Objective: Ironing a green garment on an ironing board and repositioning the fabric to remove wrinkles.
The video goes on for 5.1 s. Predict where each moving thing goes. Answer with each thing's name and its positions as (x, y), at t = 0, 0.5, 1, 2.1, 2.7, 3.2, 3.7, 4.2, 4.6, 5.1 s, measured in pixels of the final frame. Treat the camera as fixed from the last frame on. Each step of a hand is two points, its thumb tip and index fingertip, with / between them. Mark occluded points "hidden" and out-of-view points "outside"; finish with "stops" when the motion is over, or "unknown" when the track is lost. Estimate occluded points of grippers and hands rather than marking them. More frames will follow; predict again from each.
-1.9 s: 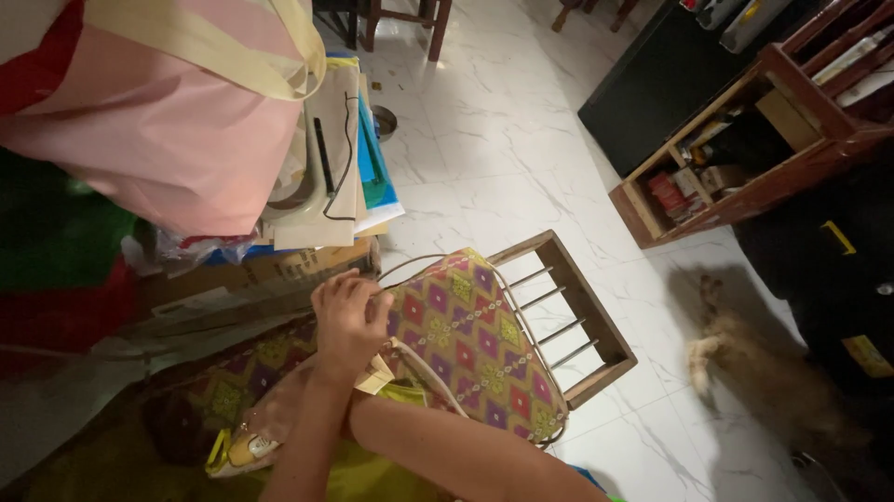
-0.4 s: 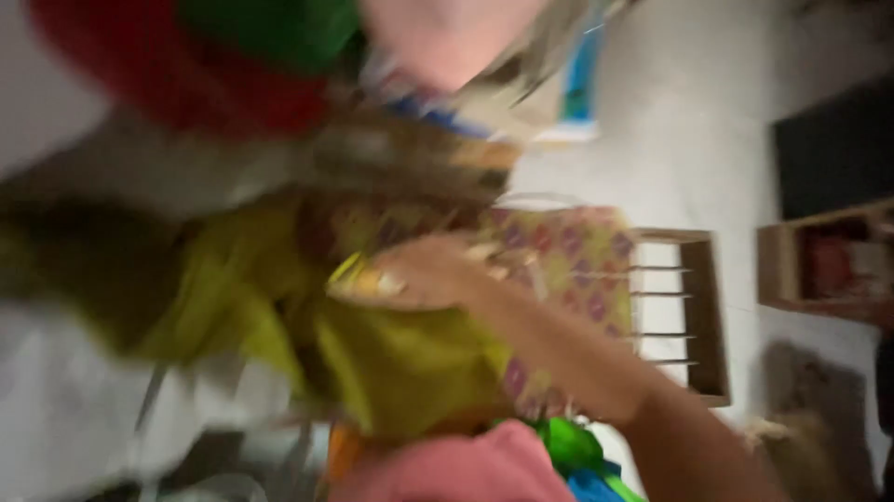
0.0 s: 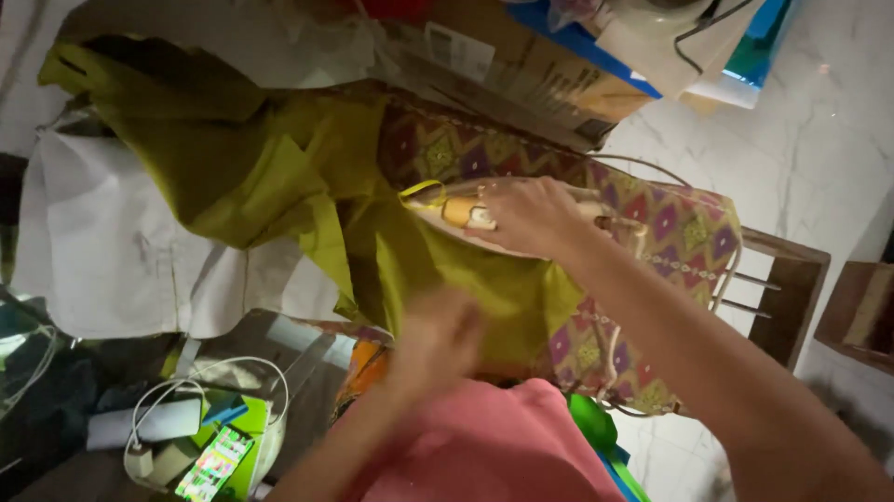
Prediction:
cream clothes iron: (506, 220) (531, 214) (577, 222) (684, 277) (684, 277) (684, 277) (675, 276) (680, 383) (645, 362) (629, 335)
green satin garment with white lining: (328, 209) (335, 213) (360, 207) (371, 218) (390, 239) (384, 236) (382, 233) (398, 233) (393, 229) (386, 225)
left hand: (480, 329)/(481, 325) (414, 243)/(416, 222) (486, 186)/(477, 147) (467, 249)/(474, 216) (534, 296)/(556, 273) (536, 299)/(567, 273) (537, 296)/(561, 272) (566, 271)/(557, 267) (557, 270)/(560, 250) (521, 235)/(528, 229)
right hand: (467, 236)/(490, 205) (506, 227)/(528, 188) (554, 217)/(586, 191) (511, 271)/(534, 225) (566, 304)/(574, 295) (565, 279)/(574, 291) (661, 274)/(682, 239) (669, 388)/(691, 346) (612, 360)/(628, 327) (594, 335)/(618, 310)

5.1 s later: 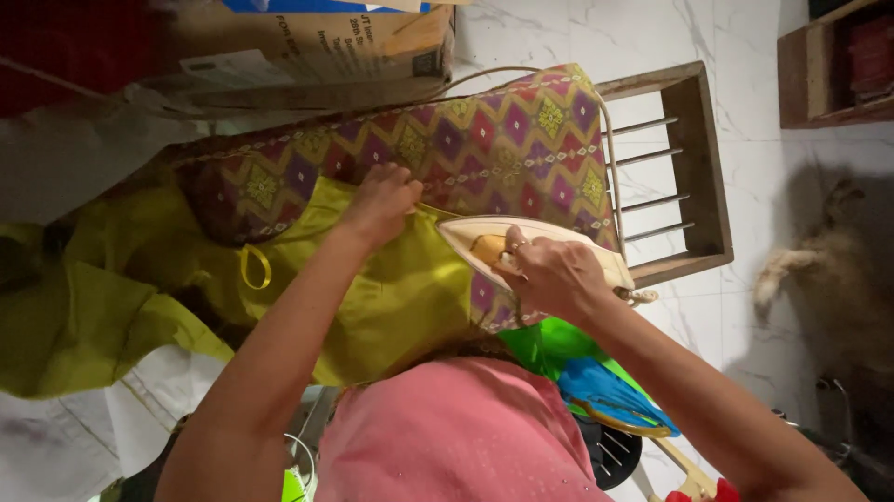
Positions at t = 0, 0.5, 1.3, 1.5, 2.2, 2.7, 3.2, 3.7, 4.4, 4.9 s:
cream clothes iron: (531, 255) (503, 240) (475, 235) (481, 238) (489, 240) (417, 220) (522, 198) (585, 159) (585, 159) (646, 219)
green satin garment with white lining: (258, 279) (235, 282) (215, 288) (226, 284) (223, 285) (224, 283) (255, 280) stops
left hand: (410, 208)/(411, 199) (393, 198)/(390, 190) (305, 208)/(309, 189) (313, 219)/(311, 199) (298, 214)/(291, 214) (299, 215)/(293, 211) (293, 272)/(292, 268) (288, 364)/(299, 359) (274, 371)/(279, 374) (239, 418)/(249, 415)
right hand: (501, 272)/(513, 237) (475, 255)/(483, 226) (441, 236)/(454, 207) (446, 240)/(460, 210) (455, 244)/(469, 213) (387, 220)/(397, 185) (503, 202)/(526, 175) (405, 239)/(402, 192) (428, 200)/(423, 151) (659, 177)/(649, 163)

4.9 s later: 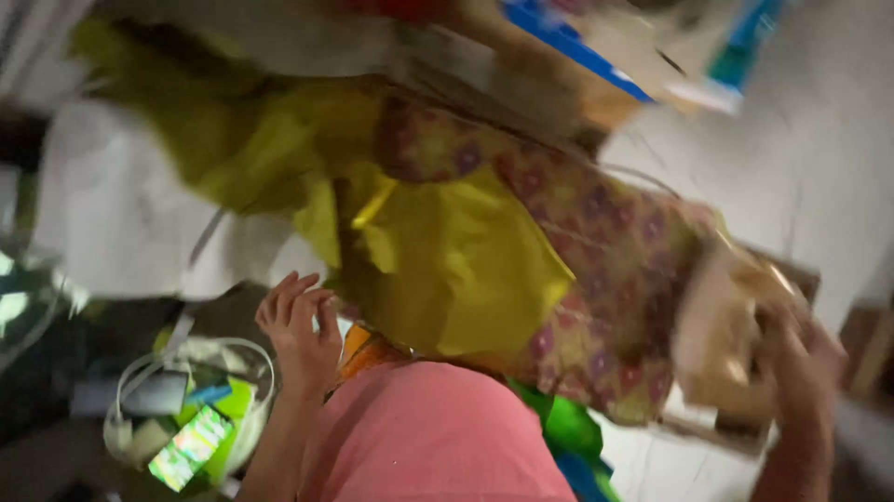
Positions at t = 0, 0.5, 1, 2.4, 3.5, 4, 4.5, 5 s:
cream clothes iron: (733, 332) (740, 309) (752, 329) stops
green satin garment with white lining: (342, 216) (342, 216) (372, 220) (390, 258) (390, 241) (387, 225) (381, 220) (399, 247)
left hand: (318, 297)/(328, 299) (267, 272)/(258, 265) (228, 138)/(169, 127) (312, 245)/(309, 208) (84, 221)/(84, 221) (353, 110)/(346, 114) (371, 62)/(390, 29) (501, 208)/(483, 177)
right hand: (761, 303)/(754, 289) (731, 277)/(754, 290) (564, 264)/(584, 225) (315, 355)/(324, 360) (441, 279)/(442, 251) (371, 277)/(360, 240) (382, 282)/(375, 258) (539, 291)/(554, 280)

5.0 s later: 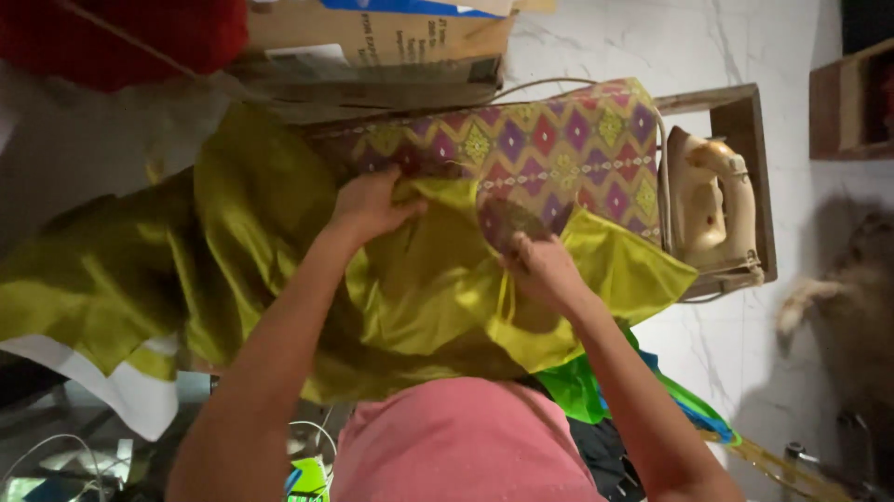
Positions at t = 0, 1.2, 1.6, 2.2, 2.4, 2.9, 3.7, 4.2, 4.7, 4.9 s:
cream clothes iron: (714, 204) (714, 204) (714, 204) (714, 204) (714, 204) (714, 204) (714, 204) (708, 200) (570, 245) (521, 256)
left hand: (432, 208)/(402, 183) (426, 214)/(410, 199) (389, 198)/(384, 196) (432, 194)/(421, 187) (437, 195)/(427, 183) (467, 260)/(465, 217) (479, 292)/(475, 219) (479, 294)/(470, 220) (468, 289)/(463, 221) (453, 276)/(455, 216)
right hand: (507, 264)/(516, 246) (446, 255)/(444, 207) (424, 267)/(433, 212) (423, 272)/(441, 215) (421, 272)/(441, 214) (463, 302)/(474, 248) (599, 249)/(595, 227) (729, 173)/(725, 177) (569, 228)/(577, 239) (493, 253)/(519, 251)

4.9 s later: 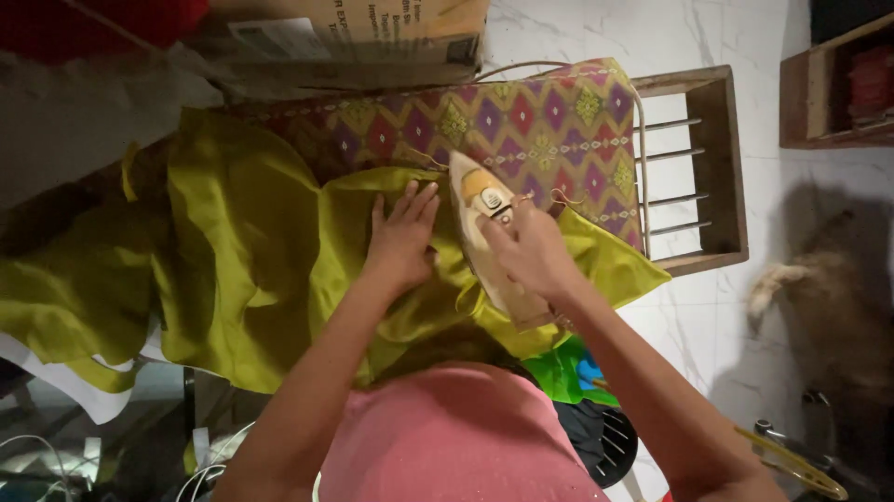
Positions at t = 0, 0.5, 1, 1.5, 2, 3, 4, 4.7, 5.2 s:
cream clothes iron: (503, 237) (483, 203) (488, 218) (474, 220) (469, 193) (430, 185) (402, 199) (410, 206) (411, 207)
green satin garment with white lining: (314, 265) (303, 265) (304, 263) (299, 258) (284, 259) (329, 270) (296, 261) stops
left hand: (435, 260)/(437, 199) (416, 181)/(407, 162) (425, 184)/(415, 170) (398, 187)/(387, 181) (373, 181)/(365, 176) (330, 202)/(328, 196) (310, 282)/(295, 282) stops
right hand: (475, 234)/(500, 233) (462, 196)/(488, 197) (465, 216)/(491, 216) (455, 216)/(481, 216) (446, 192)/(473, 188) (393, 187)/(422, 176) (362, 208)/(393, 187) (374, 219)/(408, 201) (378, 218)/(402, 195)

